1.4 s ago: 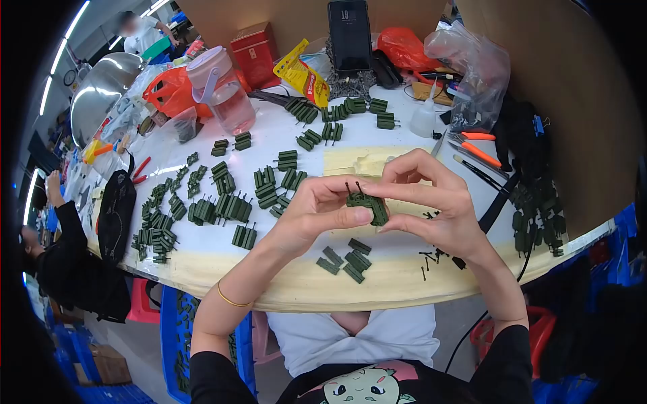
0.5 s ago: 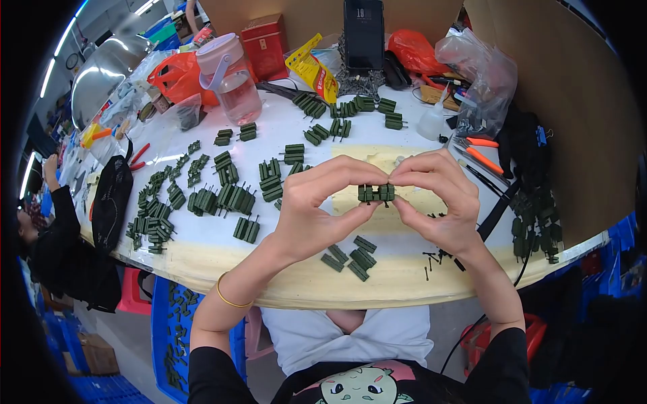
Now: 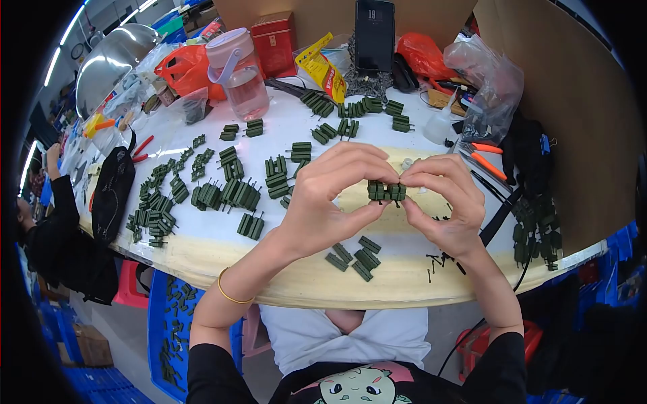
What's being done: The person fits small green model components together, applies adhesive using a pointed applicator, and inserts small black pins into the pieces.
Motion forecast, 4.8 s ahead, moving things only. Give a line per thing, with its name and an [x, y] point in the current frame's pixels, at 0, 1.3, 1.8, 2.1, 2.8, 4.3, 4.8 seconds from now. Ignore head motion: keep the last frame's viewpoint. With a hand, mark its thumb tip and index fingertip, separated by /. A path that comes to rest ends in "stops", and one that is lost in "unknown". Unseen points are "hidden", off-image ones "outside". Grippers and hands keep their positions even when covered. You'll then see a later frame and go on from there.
green model assembly with black pins: [386, 191] [405, 206] [405, 204] [402, 195] [399, 197] [395, 205] [399, 182]
left hand: [373, 203]/[394, 181] [377, 210]/[396, 164] [379, 211]/[396, 172] [375, 204]/[391, 170] [386, 207]/[404, 185] [388, 214]/[404, 198] [378, 194]/[392, 171]
right hand: [405, 201]/[402, 182] [404, 215]/[402, 199] [402, 216]/[404, 198] [406, 211]/[412, 182] [411, 208]/[415, 187] [413, 209]/[412, 194] [412, 197]/[412, 179]

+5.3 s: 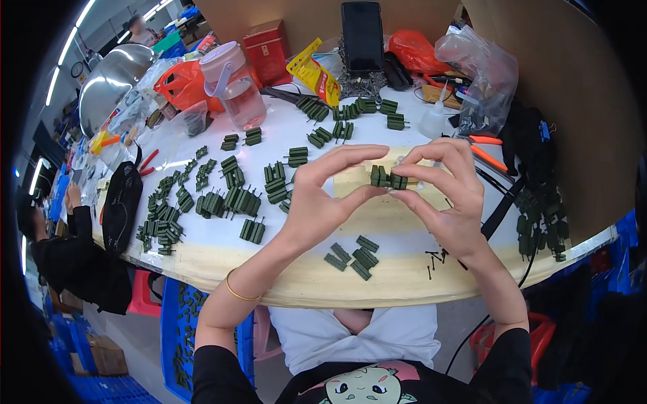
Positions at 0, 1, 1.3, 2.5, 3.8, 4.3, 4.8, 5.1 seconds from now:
green model assembly with black pins: [388, 179] [398, 198] [400, 197] [393, 186] [369, 173] [370, 174] [366, 172] [365, 172]
thin pointed glue applicator: [407, 159] [407, 159] [407, 159] [407, 159] hidden [417, 168] [410, 157] [406, 160]
left hand: [382, 195]/[386, 158] [376, 209]/[389, 190] [377, 209]/[389, 188] [376, 202]/[388, 172] [362, 190]/[366, 164] [363, 189]/[368, 164] [356, 184]/[365, 162] [353, 182]/[364, 161]

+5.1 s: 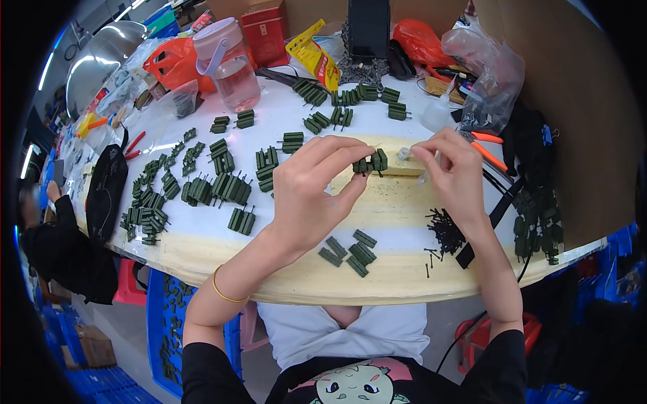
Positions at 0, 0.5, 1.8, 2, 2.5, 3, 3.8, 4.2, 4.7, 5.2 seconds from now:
green model assembly with black pins: [370, 163] [382, 168] [378, 178] [345, 196] [319, 148] hidden hidden [314, 147] stops
green model assembly with black pins: hidden hidden hidden hidden hidden hidden hidden [451, 180] [392, 157] [396, 165]
thin pointed glue applicator: [410, 153] [424, 162] [413, 150] stops
left hand: [356, 173]/[370, 151] [373, 182]/[383, 155] [363, 190]/[373, 168] [329, 204]/[340, 184] [295, 164]/[310, 140] [386, 244]/[412, 111] [510, 296]/[534, 175] [403, 176]/[427, 147] [371, 172]/[392, 141] [373, 178]/[396, 146]
right hand: [424, 147]/[422, 146] [436, 167]/[430, 163] [396, 192]/[392, 143] [418, 161]/[424, 112] [447, 137]/[444, 114] [471, 211]/[470, 195] [554, 216]/[551, 202] [458, 194]/[449, 161] [406, 174]/[399, 143] [410, 177]/[403, 153]

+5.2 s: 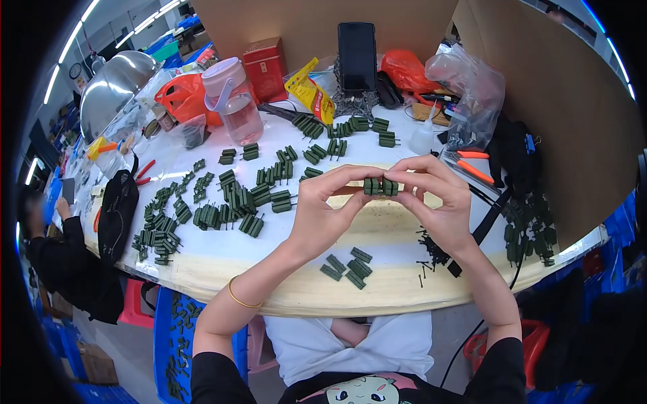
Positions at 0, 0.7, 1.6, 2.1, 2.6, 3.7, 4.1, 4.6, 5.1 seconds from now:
green model assembly with black pins: [381, 187] [384, 195] [381, 221] [380, 228] [382, 227] [387, 212] [382, 207] [374, 214] [376, 212]
left hand: [363, 199]/[380, 171] [364, 207]/[381, 176] [382, 237]/[394, 203] [381, 241]/[393, 211] [379, 239]/[395, 208] [371, 223]/[381, 203] [383, 222]/[387, 196] [381, 223]/[386, 206] [386, 223]/[388, 203]
right hand: [394, 196]/[385, 177] [390, 210]/[383, 186] [392, 232]/[393, 219] [388, 238]/[392, 226] [390, 236]/[391, 224] [395, 223]/[393, 208] [394, 217]/[391, 200] stops

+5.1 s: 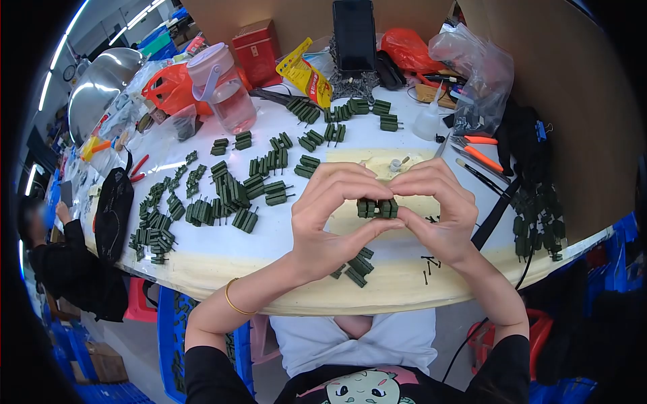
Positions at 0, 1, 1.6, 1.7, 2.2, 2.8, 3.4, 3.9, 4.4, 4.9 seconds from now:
green model assembly with black pins: [377, 208] [366, 199] [365, 197] [366, 197] [365, 196] [362, 196] [361, 194] [348, 190] [348, 189] [351, 193]
thin pointed glue applicator: [404, 161] [401, 162] [386, 198] [385, 198] [381, 197] [398, 161] [381, 198] [402, 161] stops
black tweezers: [484, 179] [484, 179] [484, 179] [484, 179] [484, 179] [484, 179] [484, 179] [484, 179] [479, 188] [470, 204]
left hand: [388, 220]/[391, 200] [372, 198]/[373, 192] [363, 199]/[369, 192] [363, 199]/[370, 193] [361, 199]/[370, 192] [367, 197]/[367, 193] [367, 196]/[367, 189] [366, 198]/[358, 184] stops
right hand: [395, 212]/[394, 195] [405, 163]/[406, 163] [393, 198]/[390, 191] [392, 197]/[389, 192] [389, 198]/[384, 194] [409, 162]/[405, 158] [400, 191]/[398, 190] [406, 166]/[401, 159] [447, 162]/[439, 149] [490, 175]/[491, 167]

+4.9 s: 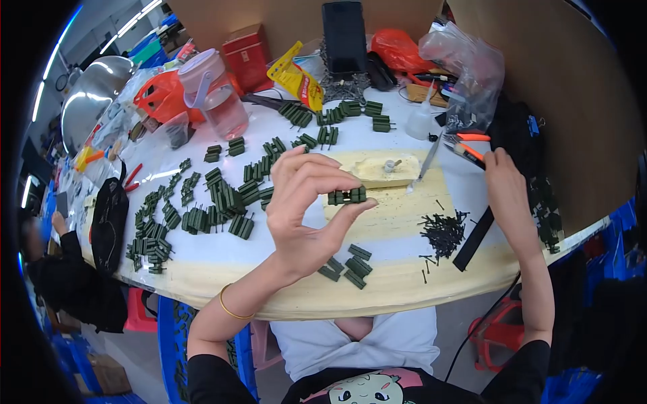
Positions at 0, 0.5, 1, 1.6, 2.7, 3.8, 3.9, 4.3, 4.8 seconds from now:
green model assembly with black pins: [347, 196] [350, 197] [355, 201] [363, 212] [361, 202] [363, 212] [365, 216] [369, 221] [368, 211]
black tweezers: [462, 206] [450, 233] [441, 221] [416, 200] [467, 193] [475, 190] stops
left hand: [363, 200]/[356, 188] [367, 204]/[362, 191] [368, 207]/[367, 196] [370, 217]/[371, 208] [367, 213]/[368, 192] [367, 220]/[361, 172] [366, 224]/[364, 179] [364, 230]/[375, 204] [364, 221]/[371, 192]
right hand: [485, 172]/[485, 163] [412, 231]/[416, 201] [398, 225]/[398, 194] [390, 213]/[388, 201] [442, 204]/[444, 195] [377, 241]/[368, 212] [376, 242]/[369, 216] [377, 244]/[379, 226] [378, 233]/[376, 214]

